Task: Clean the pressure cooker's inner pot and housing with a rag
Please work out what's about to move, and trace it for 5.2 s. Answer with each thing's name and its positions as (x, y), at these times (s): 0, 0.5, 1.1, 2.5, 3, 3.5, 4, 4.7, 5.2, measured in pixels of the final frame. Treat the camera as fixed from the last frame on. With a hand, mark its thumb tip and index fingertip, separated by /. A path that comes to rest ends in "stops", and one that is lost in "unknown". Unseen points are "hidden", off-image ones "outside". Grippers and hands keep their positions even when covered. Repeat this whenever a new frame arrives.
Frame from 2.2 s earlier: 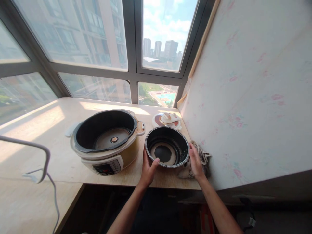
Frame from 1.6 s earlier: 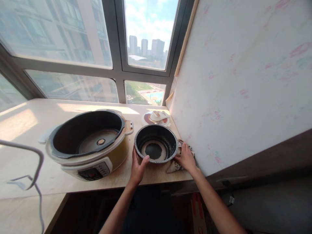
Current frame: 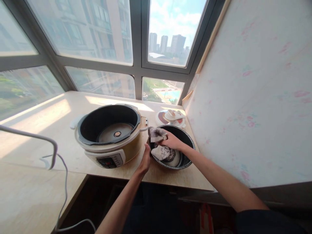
grey and white patterned rag: (160, 144) (154, 150) (161, 135) (147, 145) (156, 137) (162, 141) (174, 153) (160, 147) (167, 158)
left hand: (146, 142)/(155, 136) (140, 144)/(154, 137) (155, 147)/(153, 136) (154, 147)/(154, 144) (153, 146)/(154, 139) stops
right hand: (158, 143)/(155, 132) (158, 152)/(149, 143) (168, 132)/(162, 124) (153, 139)/(154, 133) (164, 138)/(158, 127) (165, 143)/(164, 138) (171, 161)/(165, 163) (161, 146)/(156, 141) (173, 161)/(164, 161)

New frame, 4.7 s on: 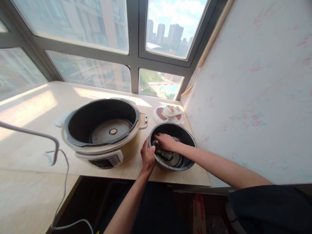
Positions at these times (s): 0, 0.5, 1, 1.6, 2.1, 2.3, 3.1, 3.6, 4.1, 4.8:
grey and white patterned rag: (164, 150) (176, 159) (176, 157) (165, 152) (176, 156) (172, 146) (160, 144) (178, 141) (172, 150) (175, 159)
right hand: (160, 143)/(154, 138) (173, 159)/(162, 158) (172, 155)/(164, 152) (161, 145)/(156, 141) (174, 152)/(165, 151) (173, 140)/(167, 135) (159, 139)/(153, 134) (179, 131)/(175, 132) (172, 142)/(171, 139) (171, 157)/(162, 157)

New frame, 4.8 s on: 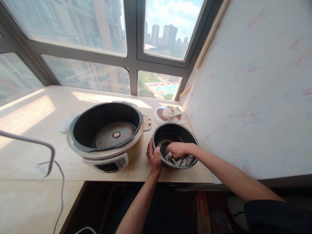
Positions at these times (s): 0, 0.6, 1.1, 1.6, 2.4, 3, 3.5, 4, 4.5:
grey and white patterned rag: (178, 159) (180, 140) (166, 151) (166, 148) (166, 144) (211, 144) (209, 185) (166, 191) (147, 178)
left hand: (157, 148)/(155, 138) (157, 147)/(155, 137) (157, 148)/(154, 138) (157, 148)/(155, 138) (156, 147)/(155, 138) (157, 146)/(156, 138) (155, 152)/(156, 144) (171, 213)/(161, 177) (140, 170)/(143, 164)
right hand: (175, 157)/(166, 158) (183, 135)/(175, 130) (162, 143)/(156, 141) unknown

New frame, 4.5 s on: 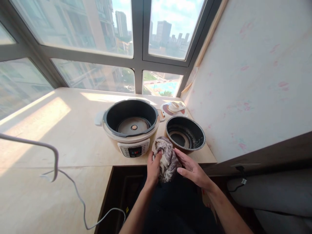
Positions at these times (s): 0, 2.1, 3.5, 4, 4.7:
grey and white patterned rag: (165, 158) (169, 146) (175, 144) (171, 145) (176, 150)
left hand: (160, 151)/(160, 148) (169, 140)/(167, 134) (175, 143)/(165, 129) (170, 134)/(169, 126) (170, 141)/(164, 132)
right hand: (178, 171)/(173, 150) (201, 135)/(197, 124) (199, 138)/(198, 133) (202, 132)/(195, 126) (200, 135)/(201, 128)

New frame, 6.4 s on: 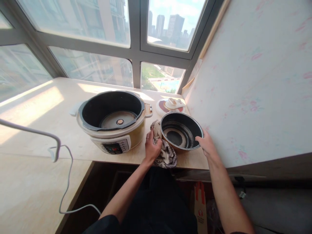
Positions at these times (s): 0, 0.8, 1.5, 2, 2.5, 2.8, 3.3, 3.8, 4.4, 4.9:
grey and white patterned rag: (163, 147) (158, 144) (166, 156) (168, 161) (179, 158) (183, 161) (185, 159) (177, 164) (165, 146) (128, 130)
left hand: (159, 139)/(154, 126) (157, 129)/(160, 123) (160, 142)/(158, 132) (161, 152)/(157, 140) (170, 159)/(170, 140) (162, 170)/(172, 145) (157, 166)/(157, 149) (86, 133)/(80, 124) (94, 123)/(78, 111) (93, 124)/(81, 113)

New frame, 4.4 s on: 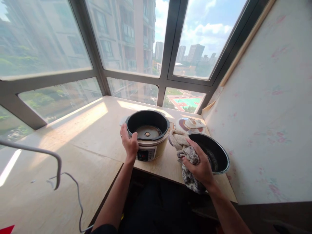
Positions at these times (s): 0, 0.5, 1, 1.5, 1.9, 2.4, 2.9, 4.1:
grey and white patterned rag: (188, 160) (159, 142) (156, 144) (157, 142) (166, 134) (176, 127) (181, 129) (167, 114)
right hand: (184, 157)/(185, 139) (158, 149)/(151, 132) (153, 149)/(149, 135) (155, 149)/(150, 135) (168, 140)/(162, 126) (176, 133)/(170, 127) (177, 127)/(171, 123) (166, 113)/(161, 113)

